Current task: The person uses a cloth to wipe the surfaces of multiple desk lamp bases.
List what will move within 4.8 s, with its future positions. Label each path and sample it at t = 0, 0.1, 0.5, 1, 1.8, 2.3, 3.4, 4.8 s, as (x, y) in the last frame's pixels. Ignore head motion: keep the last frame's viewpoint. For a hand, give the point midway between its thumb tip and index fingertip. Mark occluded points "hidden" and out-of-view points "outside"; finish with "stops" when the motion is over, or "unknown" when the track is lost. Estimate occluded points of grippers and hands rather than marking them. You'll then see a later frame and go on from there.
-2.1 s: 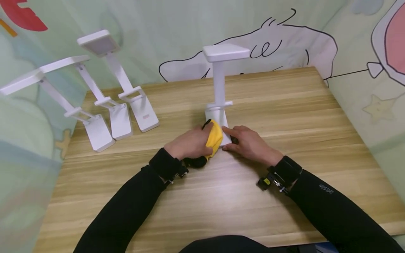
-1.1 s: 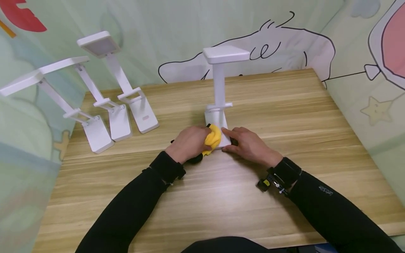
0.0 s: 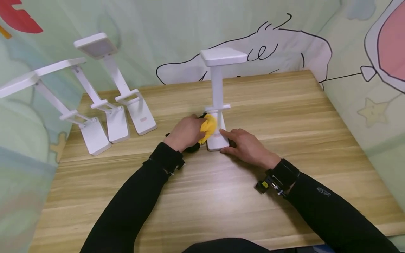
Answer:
yellow and black cloth: (206, 129) (205, 130) (193, 136) (189, 138) stops
white folding desk lamp: (218, 108) (218, 108) (218, 108) (217, 107) (228, 101) (241, 94) (273, 80) (290, 73)
left hand: (210, 128) (207, 130) (195, 136) (193, 139) stops
right hand: (225, 140) (225, 140) (226, 140) (214, 140) (224, 135) (235, 127) (259, 115) (273, 108)

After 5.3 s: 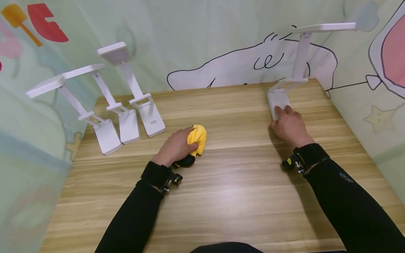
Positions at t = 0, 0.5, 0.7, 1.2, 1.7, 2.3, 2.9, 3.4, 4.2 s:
yellow and black cloth: (196, 141) (207, 138) (212, 134) (220, 137) (236, 134) (242, 131) (234, 131) stops
left hand: (200, 137) (205, 122) (208, 120) (219, 135) (188, 127) (168, 117) (169, 120) stops
right hand: (280, 115) (250, 119) (231, 127) (225, 130) (247, 126) (252, 128) (242, 131) stops

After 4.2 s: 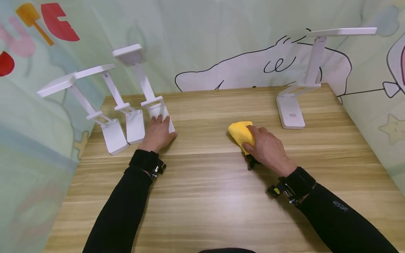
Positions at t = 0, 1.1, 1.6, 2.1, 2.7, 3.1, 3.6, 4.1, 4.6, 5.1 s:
yellow and black cloth: (241, 136) (247, 136) (252, 136) (259, 131) (235, 133) (223, 133) (225, 131) (234, 133) (225, 133) (235, 141)
white folding desk lamp: (151, 100) (182, 107) (207, 113) (228, 120) stops
left hand: (177, 125) (202, 132) (222, 140) (235, 150) (229, 149) stops
right hand: (250, 135) (256, 136) (261, 136) (268, 134) (243, 133) (226, 133) (233, 130) (242, 132) (227, 132) (238, 139)

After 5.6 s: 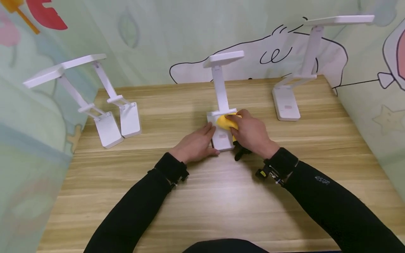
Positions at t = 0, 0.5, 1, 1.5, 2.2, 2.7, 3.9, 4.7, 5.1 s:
yellow and black cloth: (227, 124) (230, 141) (224, 127) (233, 123) (236, 132) (232, 135) (241, 148) (226, 134) (236, 131)
right hand: (234, 124) (235, 145) (229, 131) (235, 125) (238, 129) (237, 135) (245, 150) (231, 138) (240, 134)

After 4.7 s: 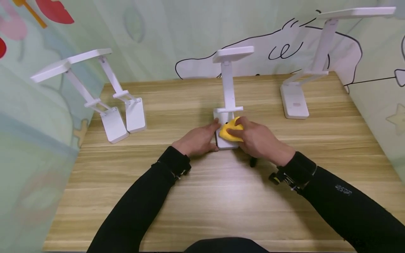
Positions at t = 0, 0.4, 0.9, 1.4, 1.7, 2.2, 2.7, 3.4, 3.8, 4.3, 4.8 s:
yellow and black cloth: (232, 131) (243, 129) (233, 120) (251, 134) (238, 120) (237, 127) (247, 135) (230, 135) (253, 141) (230, 142) (247, 118)
right hand: (237, 136) (247, 133) (240, 120) (254, 128) (245, 118) (242, 130) (251, 134) (237, 140) (257, 143) (236, 148) (252, 117)

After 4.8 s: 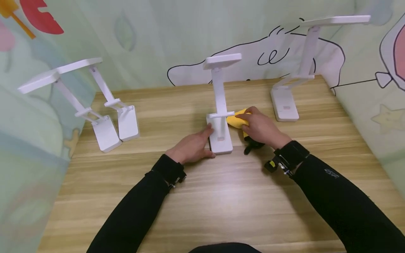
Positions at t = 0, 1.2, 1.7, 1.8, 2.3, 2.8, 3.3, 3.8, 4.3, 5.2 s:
yellow and black cloth: (239, 122) (235, 162) (213, 149) (217, 149) (237, 147) (227, 127) (229, 158) (222, 129) (227, 158) (201, 143)
left hand: (219, 140) (218, 141) (215, 136) (213, 136) (211, 137) (212, 137) (212, 138) (212, 137) (210, 137) (203, 136)
right hand: (244, 121) (240, 162) (223, 148) (227, 149) (246, 143) (235, 126) (233, 154) (229, 130) (234, 154) (224, 147)

